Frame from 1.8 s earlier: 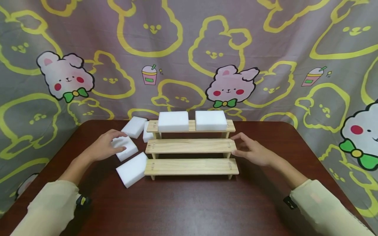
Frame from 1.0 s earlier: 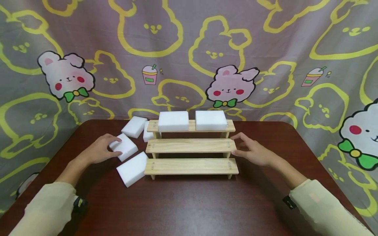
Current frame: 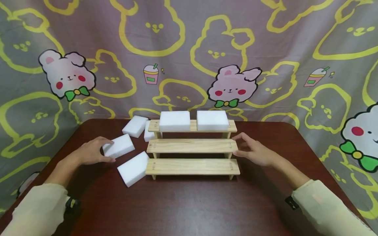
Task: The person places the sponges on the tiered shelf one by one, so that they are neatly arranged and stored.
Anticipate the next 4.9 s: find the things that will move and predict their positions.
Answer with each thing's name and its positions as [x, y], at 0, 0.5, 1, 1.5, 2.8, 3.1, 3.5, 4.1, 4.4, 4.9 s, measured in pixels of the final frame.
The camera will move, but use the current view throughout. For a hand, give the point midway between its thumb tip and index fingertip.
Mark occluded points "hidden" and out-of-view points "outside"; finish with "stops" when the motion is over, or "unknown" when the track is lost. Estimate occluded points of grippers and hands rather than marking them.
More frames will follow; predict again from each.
white rectangular sponge: [118, 146] [119, 147] [117, 144] [115, 139] [121, 139] [124, 140] [127, 143] [133, 146] [138, 146] [151, 147]
left hand: [112, 152] [112, 153] [111, 148] [108, 143] [112, 143] [115, 143] [119, 146] [126, 149] [131, 150] [143, 150]

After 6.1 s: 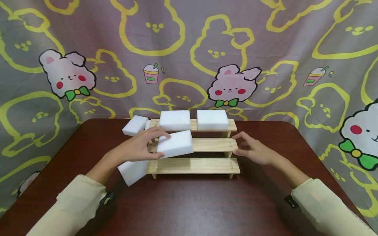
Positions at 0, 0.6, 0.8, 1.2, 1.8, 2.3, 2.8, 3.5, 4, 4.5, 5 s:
white rectangular sponge: [175, 144] [187, 144] [189, 144] [194, 147] [201, 149] [204, 146] [211, 144] [213, 144] [213, 143] stops
left hand: [167, 147] [178, 147] [180, 148] [185, 150] [192, 151] [195, 149] [202, 148] [203, 149] [204, 146] stops

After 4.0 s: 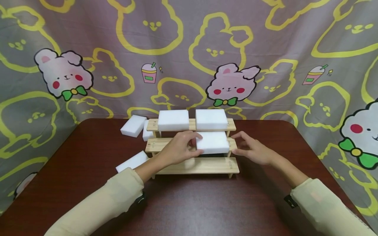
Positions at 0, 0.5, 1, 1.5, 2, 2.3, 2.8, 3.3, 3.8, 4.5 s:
white rectangular sponge: [132, 163] [132, 163] [132, 163] [132, 163] [132, 163] [132, 163] [132, 163] [134, 171] [131, 165] [129, 162]
left hand: [203, 146] [203, 145] [203, 144] [202, 142] [183, 149] [173, 151] [148, 149] [139, 157] [131, 156] [126, 164]

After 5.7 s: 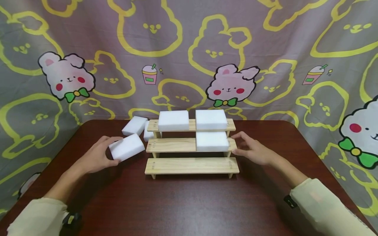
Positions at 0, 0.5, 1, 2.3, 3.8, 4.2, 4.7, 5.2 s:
white rectangular sponge: [127, 148] [123, 141] [123, 138] [130, 145] [154, 143] [160, 144] [168, 144] [171, 143]
left hand: [121, 151] [116, 146] [115, 143] [122, 149] [145, 148] [152, 149] [160, 148] [163, 148]

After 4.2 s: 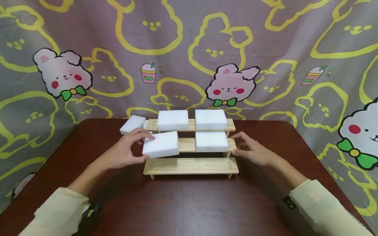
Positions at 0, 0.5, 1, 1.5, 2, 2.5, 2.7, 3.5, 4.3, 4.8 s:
white rectangular sponge: [161, 145] [169, 146] [171, 144] [173, 147] [172, 145] [173, 145] [173, 145] [174, 143] stops
left hand: [151, 149] [159, 149] [162, 148] [163, 150] [163, 148] [163, 150] [163, 150] [163, 147] stops

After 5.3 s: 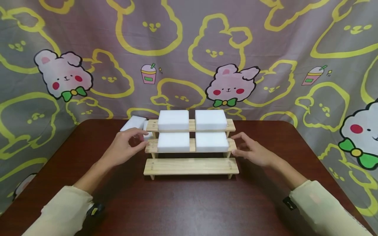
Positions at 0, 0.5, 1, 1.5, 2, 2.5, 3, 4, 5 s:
white rectangular sponge: [147, 132] [147, 132] [148, 132] [145, 134] [140, 143] [137, 143] [136, 142] [134, 142] [122, 139]
left hand: [147, 140] [140, 137] [144, 136] [141, 138] [135, 142] [135, 146] [132, 144] [128, 144] [114, 140]

